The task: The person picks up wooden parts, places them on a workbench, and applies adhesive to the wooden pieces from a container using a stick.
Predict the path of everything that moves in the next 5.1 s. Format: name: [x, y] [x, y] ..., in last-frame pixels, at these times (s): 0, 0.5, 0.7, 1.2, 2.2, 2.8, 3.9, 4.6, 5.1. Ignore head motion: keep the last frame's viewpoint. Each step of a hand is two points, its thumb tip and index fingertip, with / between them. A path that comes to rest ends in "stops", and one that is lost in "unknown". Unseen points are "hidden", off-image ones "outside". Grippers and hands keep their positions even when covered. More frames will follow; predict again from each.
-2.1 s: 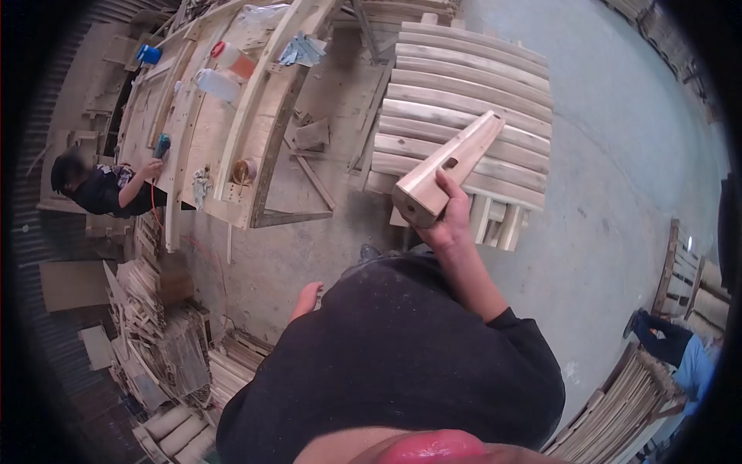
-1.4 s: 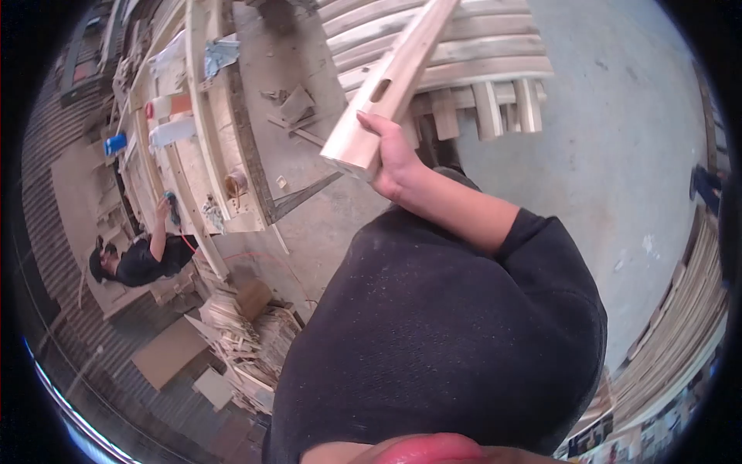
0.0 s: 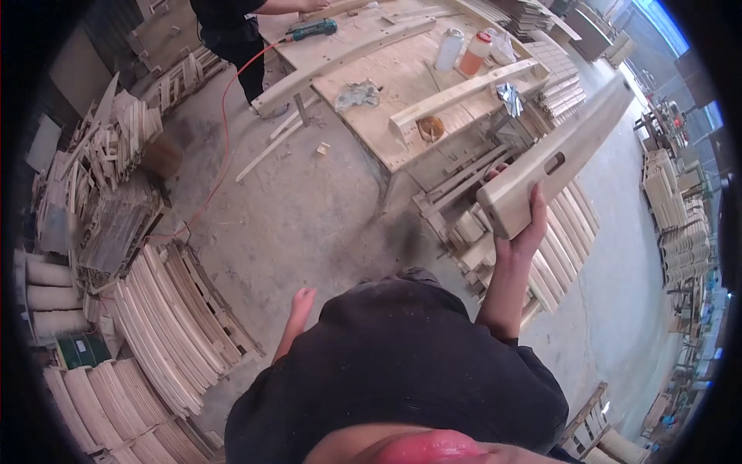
curved wooden beam with slots: [568, 145] [435, 60] [413, 6] [388, 62] [359, 71] [352, 80] stops
left hand: [315, 289]/[313, 291] [400, 81]/[386, 53] [427, 72]/[411, 51] [361, 100]/[347, 81] [330, 92]/[320, 76] [350, 75]/[335, 59] [488, 31]/[490, 7] [317, 245]/[314, 243] [326, 183]/[315, 182]
right hand: [538, 188]/[519, 165] [399, 118]/[415, 101] [380, 110]/[398, 94] [393, 129]/[393, 139] [390, 225]/[390, 236] [457, 221]/[455, 230] [459, 226]/[458, 233] [458, 199]/[456, 207] [458, 170]/[455, 180]

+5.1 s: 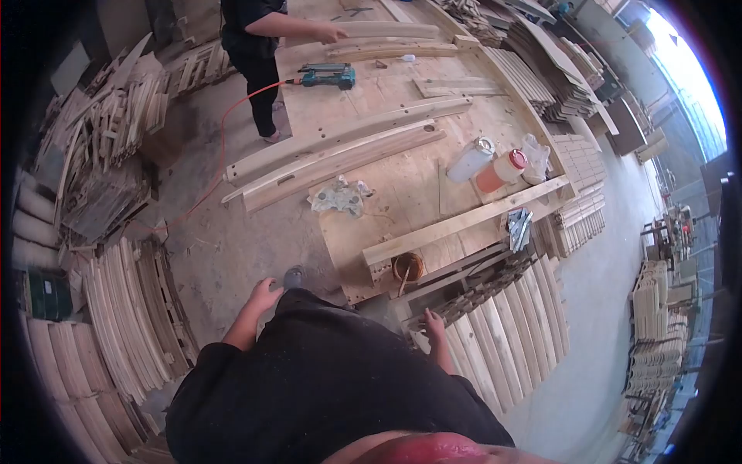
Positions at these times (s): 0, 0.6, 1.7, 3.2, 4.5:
left hand: [282, 291]/[273, 282] [239, 275]/[239, 264] [193, 324]/[195, 319] [164, 301]/[165, 300] [270, 208]/[273, 172]
right hand: [426, 308]/[420, 314] [367, 323]/[368, 327] [358, 306]/[361, 300] [370, 332]/[369, 339] [410, 280]/[417, 285]

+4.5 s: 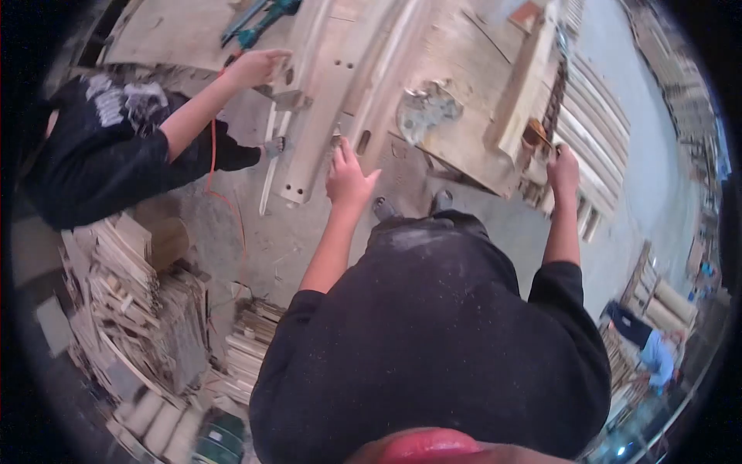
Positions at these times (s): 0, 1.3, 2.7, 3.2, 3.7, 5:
small cup of brown glue: [533, 133] [533, 133] [501, 68] [474, 70] stops
thin wooden glue stick: [545, 140] [541, 150] [521, 90] [522, 75] outside outside
left hand: [376, 184]/[340, 149] [523, 149]/[531, 115] [507, 82]/[500, 42] [481, 80]/[473, 42] [425, 62]/[405, 31] [416, 60]/[400, 32]
right hand: [554, 148]/[557, 148] [551, 159]/[544, 163] [536, 104]/[531, 109] [537, 96]/[530, 99] outside outside

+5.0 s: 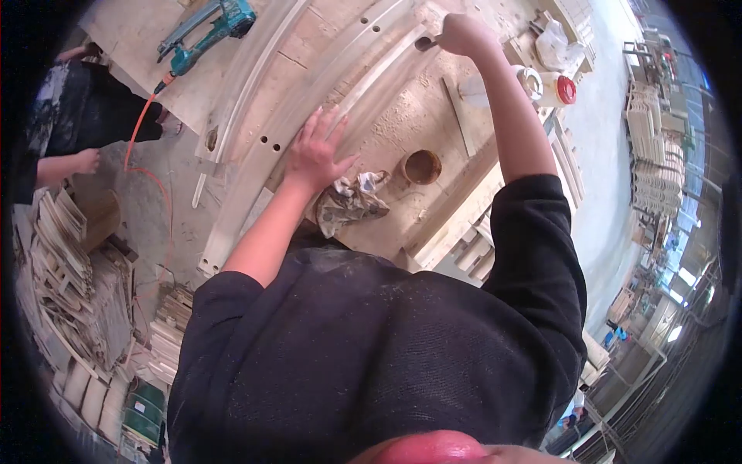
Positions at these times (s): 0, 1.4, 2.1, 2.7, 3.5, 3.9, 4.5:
small cup of brown glue: [420, 168] [420, 168] [420, 168] [422, 194] [256, 299] [209, 308] [223, 294]
thin wooden glue stick: [435, 42] [441, 53] [446, 175] [445, 223] [302, 320] [235, 321] [242, 309]
left hand: [354, 155]/[347, 116] [351, 155]/[343, 118] [398, 192]/[414, 147] [417, 215]/[430, 188] [284, 328]/[230, 323] [226, 334]/[178, 328] [235, 320]/[194, 306]
right hand: [438, 32]/[448, 30] [455, 57]/[452, 66] [451, 181]/[456, 183] [447, 229]/[449, 225] [331, 327]/[326, 325] [255, 332]/[260, 332] [258, 316]/[266, 320]

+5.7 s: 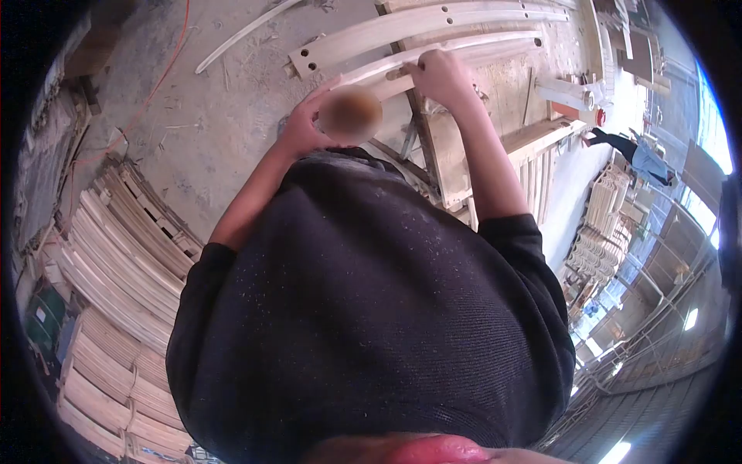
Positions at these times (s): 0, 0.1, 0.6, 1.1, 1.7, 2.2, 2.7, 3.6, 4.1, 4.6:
small cup of brown glue: [350, 114] [350, 113] [347, 109] [348, 106] [349, 108] [351, 115] [386, 105] [552, 102] [529, 73] [528, 75]
thin wooden glue stick: [408, 72] [416, 70] [406, 75] [416, 68] [416, 70] [420, 81] [463, 101] [551, 121] [549, 49] [550, 49]
left hand: [351, 144]/[347, 93] [350, 140]/[344, 91] [352, 136]/[344, 84] [350, 135]/[345, 85] [349, 138]/[345, 86] [347, 142]/[344, 91] [383, 133]/[385, 80] [548, 119]/[564, 95] [529, 86]/[537, 60] [528, 84]/[535, 60]
right hand: [414, 61]/[430, 69] [416, 66]/[432, 72] [411, 70]/[428, 75] [422, 60]/[438, 70] [421, 65]/[434, 73] [426, 76]/[434, 89] [474, 112]/[466, 128] [559, 134]/[554, 141] [558, 55]/[559, 59] [555, 47]/[561, 55]

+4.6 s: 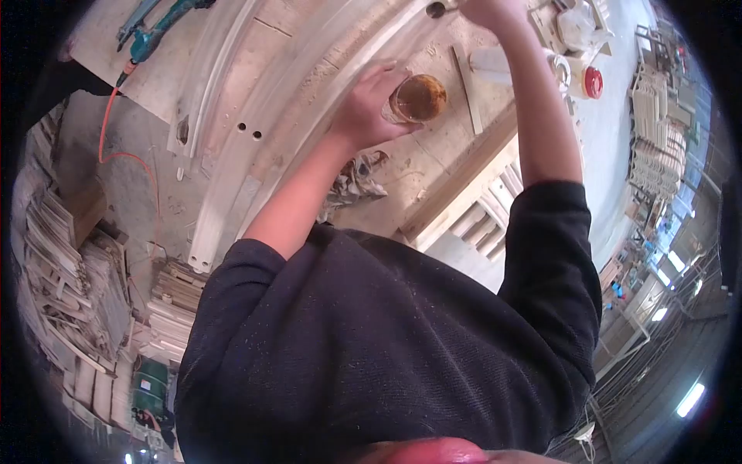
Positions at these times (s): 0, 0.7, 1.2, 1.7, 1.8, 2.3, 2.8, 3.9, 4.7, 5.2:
curved wooden beam with slots: [336, 99] [336, 99] [316, 109] [151, 178] [51, 246] hidden hidden [542, 352] hidden hidden
small cup of brown glue: [416, 100] [430, 124] stops
thin wooden glue stick: [451, 10] [484, 106] [440, 143] [440, 159] [440, 159] [440, 159] [440, 159] hidden hidden hidden
left hand: [418, 123]/[410, 75] [425, 149]/[424, 108] [346, 153]/[304, 110] [228, 294]/[138, 249] [129, 287]/[51, 250] [72, 135]/[54, 109] unknown
right hand: [454, 6]/[475, 10] [500, 122]/[484, 136] [444, 157]/[447, 165] [478, 194]/[489, 177] [477, 205]/[486, 190] [410, 253]/[417, 242] [352, 266]/[357, 257] [406, 318]/[393, 319] [485, 291]/[480, 288] [511, 254]/[507, 253]

